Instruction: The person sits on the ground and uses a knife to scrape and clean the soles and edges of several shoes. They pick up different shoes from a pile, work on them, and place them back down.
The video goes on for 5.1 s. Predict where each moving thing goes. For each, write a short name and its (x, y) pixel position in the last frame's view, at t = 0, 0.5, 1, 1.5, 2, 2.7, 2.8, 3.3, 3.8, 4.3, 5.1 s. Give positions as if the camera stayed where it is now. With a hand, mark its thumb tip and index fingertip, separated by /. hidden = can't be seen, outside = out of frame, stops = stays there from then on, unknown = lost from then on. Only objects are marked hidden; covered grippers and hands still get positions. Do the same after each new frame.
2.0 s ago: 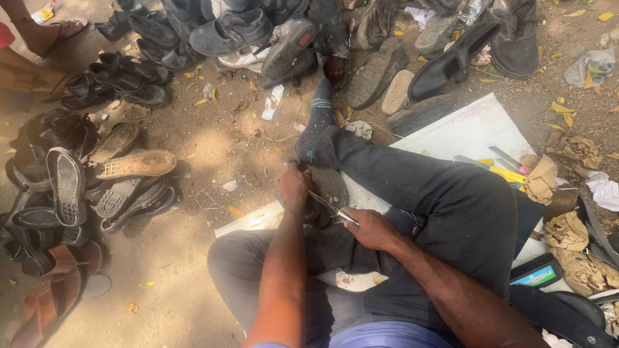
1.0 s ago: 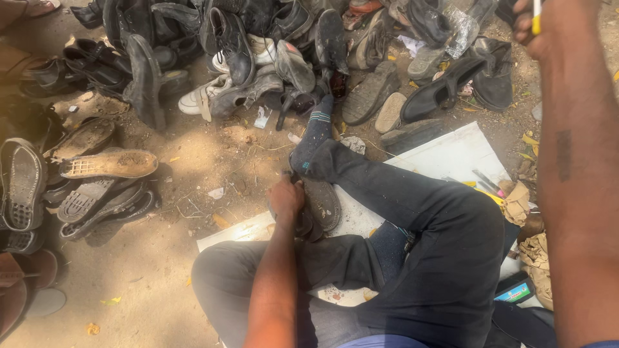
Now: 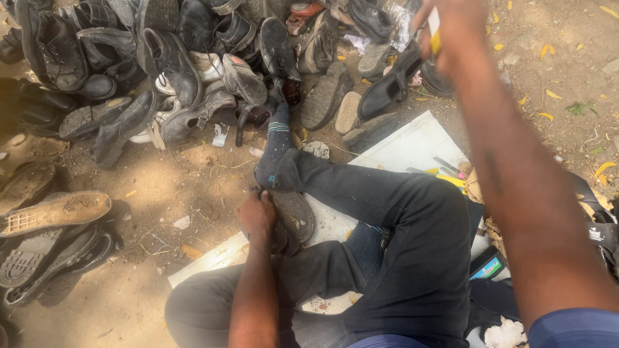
knife with yellow and white handle: (434, 27) (275, 197) (260, 185) (266, 192) (297, 234) (304, 219) (305, 217) (309, 207) (307, 194) (290, 201) (275, 204)
grey-brown sole with grid heel: (294, 214) (290, 219) (296, 223) (290, 218) (291, 207) (291, 207) (291, 207) (294, 202) (256, 236) (166, 223) outside
dark shoe upper: (280, 235) (274, 234) (277, 234) (278, 232) (271, 236) (532, 178) hidden hidden hidden hidden hidden
left hand: (265, 192)/(262, 199) (256, 189)/(255, 196) (257, 187)/(258, 195) (256, 188)/(255, 197) (242, 194)/(243, 207) (440, 235)/(444, 219) (459, 270)/(464, 252) (292, 213)/(288, 219) (239, 245)/(244, 246) (161, 241)/(171, 248) (136, 137)/(120, 125)
right hand: (399, 66)/(403, 50) (284, 206)/(280, 193) (270, 193)/(266, 183) (274, 201)/(269, 189) (307, 236)/(305, 235) (319, 253)/(314, 253) (326, 255)/(321, 253) (320, 216)/(312, 203) (319, 206)/(313, 191) (304, 213)/(298, 199) (281, 213)/(280, 199)

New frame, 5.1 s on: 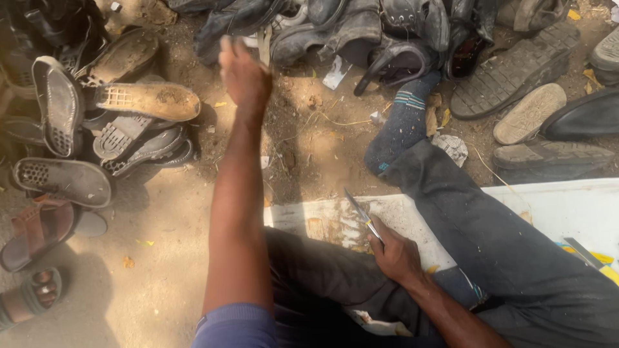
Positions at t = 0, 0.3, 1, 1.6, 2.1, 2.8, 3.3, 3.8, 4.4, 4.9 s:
knife with yellow and white handle: (367, 218) (365, 220) (337, 222) (416, 294) outside (398, 243) (375, 223) (371, 225) (380, 242) (370, 252)
worn black shoe with dirty sole: (235, 21) (241, 23) (359, 172) (357, 180) (369, 177) (361, 181) (362, 186) (362, 184) (367, 180) (366, 179)
left hand: (249, 69)/(237, 46) (216, 48)/(212, 39) (353, 204)/(347, 200) (349, 241)/(366, 223) (362, 231)/(374, 210) (352, 228)/(360, 212) (358, 236)/(363, 229) (361, 232)/(362, 229) (357, 218)/(353, 209) (364, 223)/(360, 215)
right hand: (370, 235)/(374, 215) (370, 238)/(375, 216) (359, 262)/(355, 227) (428, 321)/(430, 291) outside (409, 274)/(412, 250) (385, 247)/(383, 234) (386, 251)/(384, 229) (387, 260)/(386, 241) (370, 265)/(370, 255)

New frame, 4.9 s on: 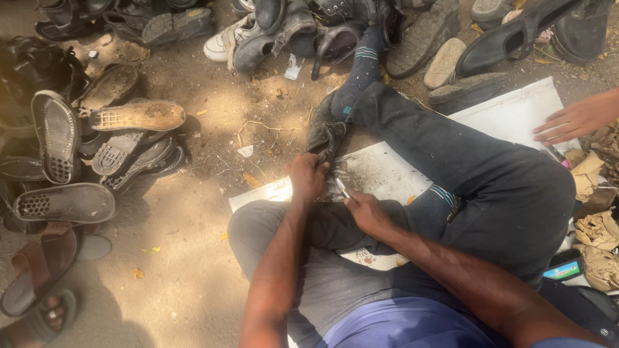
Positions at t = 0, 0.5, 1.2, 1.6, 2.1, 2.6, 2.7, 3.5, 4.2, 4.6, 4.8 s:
knife with yellow and white handle: (341, 188) (355, 205) (351, 208) (354, 197) (381, 196) (354, 160) (355, 170) (339, 193) (347, 162) (337, 184) (333, 208)
worn black shoe with dirty sole: (326, 133) (339, 134) (355, 142) (356, 147) (336, 165) (302, 169) (300, 169) (310, 168) (329, 160) (326, 155) (324, 157)
left hand: (328, 162)/(324, 158) (348, 161)/(347, 159) (362, 151)/(366, 151) (330, 168)/(349, 155) (369, 183)/(370, 177) (337, 137)/(334, 137) (335, 137)/(332, 136) (321, 135)/(321, 136) (337, 140)/(334, 136) (328, 135)/(326, 138) (324, 135)/(323, 137)
right hand: (344, 197)/(343, 191) (359, 223)/(358, 213) (346, 214)/(341, 216) (352, 207)/(349, 212) (385, 212)/(383, 219) (358, 172)/(359, 178) (362, 183)/(362, 187) (343, 201)/(343, 200) (350, 167)/(353, 173) (342, 192)/(343, 196) (338, 217)/(342, 220)

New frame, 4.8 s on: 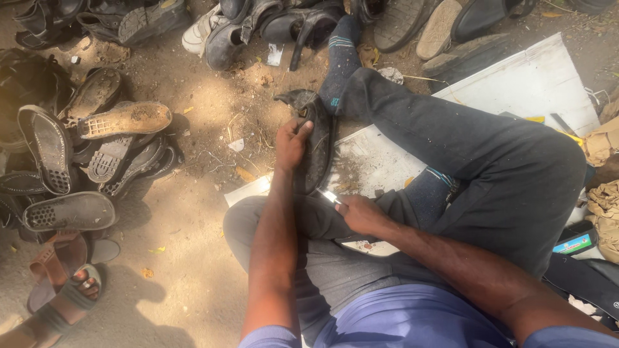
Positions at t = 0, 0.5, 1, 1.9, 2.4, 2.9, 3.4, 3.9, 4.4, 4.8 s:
knife with yellow and white handle: (330, 196) (350, 183) (365, 186) (355, 175) (358, 133) (311, 97) (314, 101) (334, 138) (355, 158) (344, 156)
worn black shoe with dirty sole: (315, 145) (327, 135) (336, 126) (343, 135) (340, 138) (338, 139) (340, 137) (340, 122) (339, 123) (338, 127)
black leather shoe upper with strap: hidden hidden hidden hidden (298, 137) (301, 141) (301, 139) (306, 144) (304, 150) (303, 152)
left hand: (312, 123)/(312, 124) (335, 145)/(296, 125) (348, 133)/(309, 118) (320, 135)/(333, 137) (305, 124)/(286, 101) (311, 110)/(308, 113) (308, 111)/(307, 115) (303, 114)/(302, 112) (291, 119)/(291, 115) (291, 118)/(291, 116)
right hand: (335, 206)/(340, 208) (355, 191)/(357, 193) (371, 200)/(374, 200) (347, 177)/(352, 177) (366, 150)/(365, 128) (325, 108)/(321, 94) (329, 116)/(325, 102) (339, 143)/(339, 137) (373, 167)/(368, 161) (359, 162)/(352, 153)

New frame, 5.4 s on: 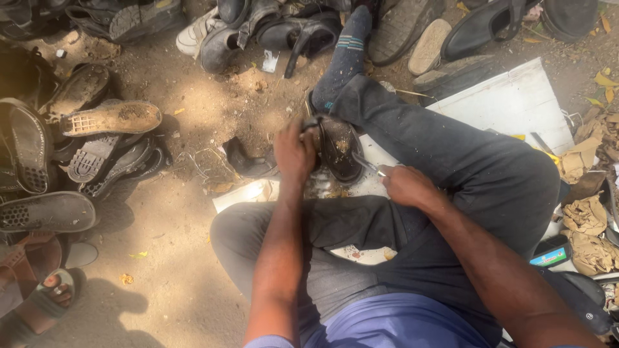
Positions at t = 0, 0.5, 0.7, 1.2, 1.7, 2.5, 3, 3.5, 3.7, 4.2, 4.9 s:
knife with yellow and white handle: (372, 168) (361, 155) (355, 163) (361, 162) (378, 184) (374, 180) (379, 170) (360, 165) (354, 168) (339, 165) (367, 151)
worn black shoe with dirty sole: (339, 148) (343, 151) (344, 148) (345, 154) (345, 147) (345, 147) (340, 141) (176, 134) (12, 95) outside outside
black leather shoe upper with strap: (271, 155) (284, 161) (288, 160) (286, 165) (295, 166) hidden hidden hidden hidden hidden hidden
dusty grey lace-up shoe: (233, 37) (233, 37) (233, 37) (233, 37) (233, 37) (233, 37) (233, 37) (233, 37) (233, 37) (226, 32) (297, 143)
left hand: (307, 128)/(302, 121) (350, 140)/(322, 117) (351, 165)/(331, 113) (336, 156)/(338, 130) (306, 170)/(313, 153) (459, 182)/(455, 162) (334, 163)/(337, 169) (170, 161)/(174, 163) (126, 98)/(136, 101) (209, 57)/(203, 61) (288, 156)/(283, 147)
right hand: (381, 178)/(378, 167) (363, 176)/(360, 162) (360, 172)/(356, 160) (368, 172)/(362, 158) (392, 197)/(388, 188) (392, 197)/(391, 193) (391, 186)/(386, 170) (372, 180)/(368, 163) (363, 180)/(359, 164) (351, 173)/(347, 160) (373, 169)/(374, 151)

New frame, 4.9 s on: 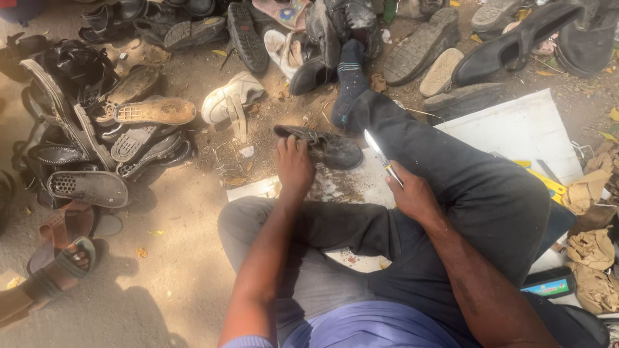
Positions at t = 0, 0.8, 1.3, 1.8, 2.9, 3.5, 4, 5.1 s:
knife with yellow and white handle: (384, 159) (356, 159) (346, 159) (348, 160) (332, 178) (348, 182) (376, 184) (369, 204)
dusty grey lace-up shoe: (321, 147) (335, 137) (329, 142) (332, 139) (339, 138) (335, 135) (361, 152) (360, 157)
left hand: (311, 156)/(307, 147) (330, 149)/(326, 148) (332, 148)/(326, 148) (334, 147)/(326, 143) (333, 141)/(320, 143) (324, 153)/(319, 151) (370, 160)/(364, 162) (363, 154)/(363, 160)
right hand: (388, 177)/(391, 161) (364, 178)/(367, 164) (351, 178)/(356, 160) (351, 175)/(356, 161) (329, 184)/(330, 181) (346, 195)/(347, 195) (373, 192)/(367, 190) (368, 210)/(369, 205)

